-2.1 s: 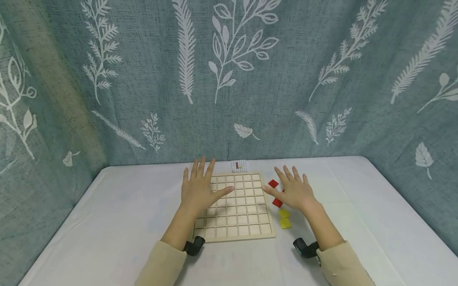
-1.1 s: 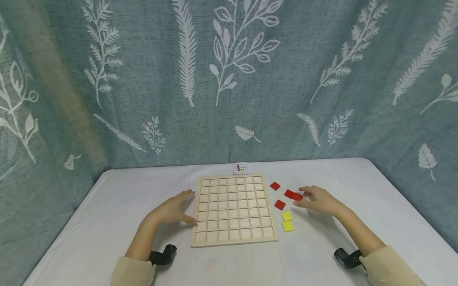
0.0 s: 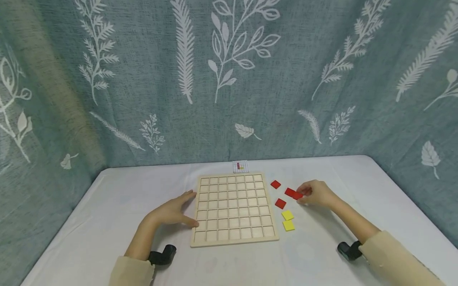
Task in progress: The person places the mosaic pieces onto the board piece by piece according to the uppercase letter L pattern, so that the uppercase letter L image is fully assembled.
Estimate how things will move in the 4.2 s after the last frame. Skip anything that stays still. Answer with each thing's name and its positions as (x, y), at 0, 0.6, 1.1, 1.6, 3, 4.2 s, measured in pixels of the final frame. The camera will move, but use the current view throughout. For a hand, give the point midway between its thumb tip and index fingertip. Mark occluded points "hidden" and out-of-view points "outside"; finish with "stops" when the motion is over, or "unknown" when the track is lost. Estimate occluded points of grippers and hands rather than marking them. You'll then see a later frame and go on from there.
red square tile: (298, 195) (298, 195) (303, 193) (291, 192) (234, 189) (223, 187)
right hand: (287, 196) (289, 196) (293, 193) (281, 193) (226, 188) (215, 187)

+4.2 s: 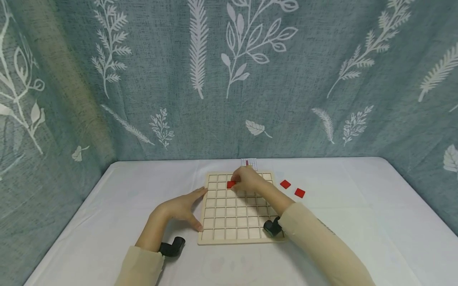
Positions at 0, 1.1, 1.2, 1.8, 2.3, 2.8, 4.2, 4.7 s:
right hand: (223, 184) (221, 185) (221, 185) (230, 181) (257, 183) (283, 184) (288, 193) (289, 194)

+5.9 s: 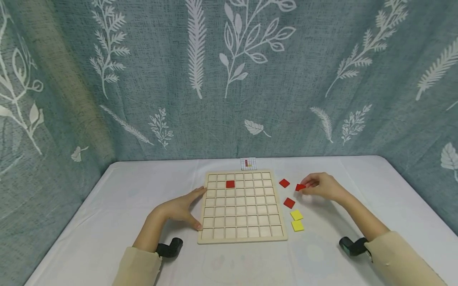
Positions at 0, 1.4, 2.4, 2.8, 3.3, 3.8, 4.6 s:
red square tile: (301, 188) (272, 183) (234, 187) (233, 189) (231, 191) stops
right hand: (290, 188) (262, 183) (226, 187) (223, 189) stops

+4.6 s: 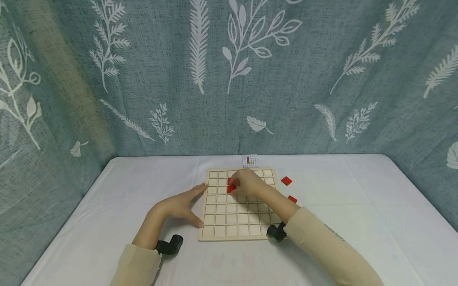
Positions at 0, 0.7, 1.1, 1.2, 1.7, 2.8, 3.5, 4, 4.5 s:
right hand: (222, 188) (222, 188) (229, 187) (235, 188) (262, 185) (282, 197) (282, 199) (284, 197) (285, 198)

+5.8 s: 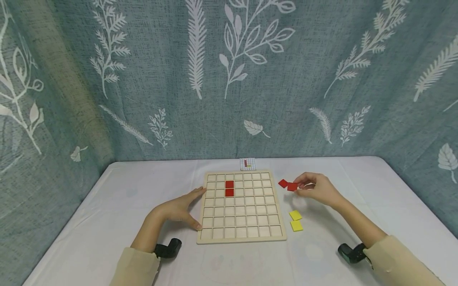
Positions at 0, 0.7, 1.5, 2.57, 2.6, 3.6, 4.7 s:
red square tile: (293, 187) (271, 184) (238, 196) (230, 201) stops
right hand: (284, 187) (262, 184) (231, 194) (223, 200) (223, 200) (227, 196) (269, 192)

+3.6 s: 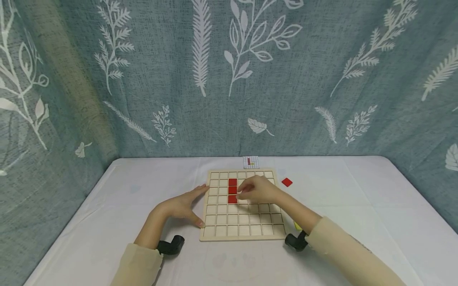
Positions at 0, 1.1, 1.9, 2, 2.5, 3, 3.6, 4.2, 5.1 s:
right hand: (230, 194) (272, 191) (285, 185) (285, 184) (278, 180) (274, 180) (274, 183) (278, 189) (280, 189)

